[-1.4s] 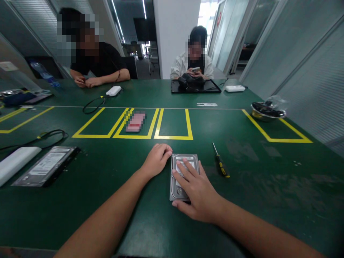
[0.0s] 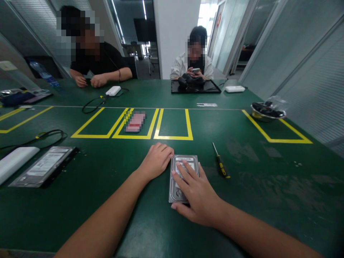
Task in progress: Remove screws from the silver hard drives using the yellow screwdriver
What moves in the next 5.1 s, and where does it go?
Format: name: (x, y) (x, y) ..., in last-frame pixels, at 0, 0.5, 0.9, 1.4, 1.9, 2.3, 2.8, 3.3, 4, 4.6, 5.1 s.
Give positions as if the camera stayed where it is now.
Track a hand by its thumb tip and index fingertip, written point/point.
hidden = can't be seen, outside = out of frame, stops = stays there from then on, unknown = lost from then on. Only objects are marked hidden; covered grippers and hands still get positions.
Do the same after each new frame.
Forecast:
yellow and black screwdriver: (221, 164) (221, 164) (221, 164) (221, 164) (221, 164) (221, 164) (220, 159) (225, 156) (222, 122) (200, 133) (191, 138)

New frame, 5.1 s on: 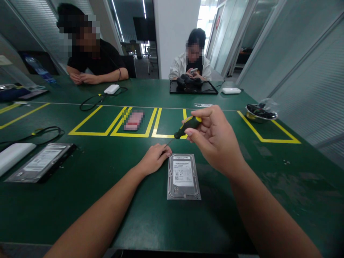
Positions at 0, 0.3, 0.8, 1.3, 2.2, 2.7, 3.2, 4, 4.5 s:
yellow and black screwdriver: (184, 130) (191, 127) (192, 130) (184, 133) (177, 136) (178, 135) (178, 136) (177, 137) (177, 139)
right hand: (188, 131)/(190, 117) (194, 130)/(192, 114) (194, 131)/(190, 116) (186, 133)/(182, 120) (180, 136)/(178, 126) (180, 135)/(179, 125) (180, 135)/(180, 126) (179, 136)/(176, 128) (177, 135)/(175, 130)

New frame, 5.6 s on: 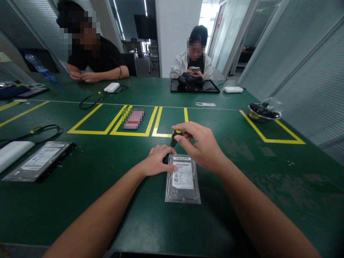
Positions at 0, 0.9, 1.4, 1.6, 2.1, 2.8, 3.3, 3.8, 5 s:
left hand: (179, 169)/(176, 155) (177, 163)/(170, 155) stops

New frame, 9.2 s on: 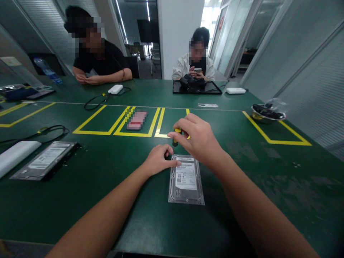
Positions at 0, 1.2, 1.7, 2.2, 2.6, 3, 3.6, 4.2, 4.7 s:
right hand: (170, 134)/(174, 132) (175, 133)/(169, 129) (175, 133)/(171, 129) (176, 132)/(172, 129) (180, 131)/(169, 129) (177, 133)/(174, 132) (179, 133)/(169, 129) (176, 133)/(168, 126) (180, 130)/(168, 127)

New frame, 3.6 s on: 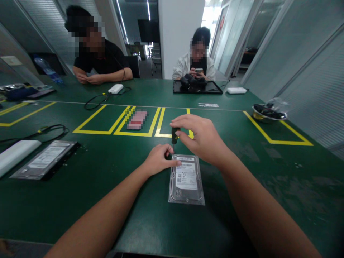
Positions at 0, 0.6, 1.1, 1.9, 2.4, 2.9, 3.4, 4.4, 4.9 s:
right hand: (179, 132)/(170, 128) (176, 132)/(168, 125) (181, 130)/(168, 126) (177, 131)/(173, 129) (177, 131)/(170, 126) (175, 132)/(172, 126) (172, 134)/(178, 131) (174, 136)/(174, 128) (173, 137)/(172, 128)

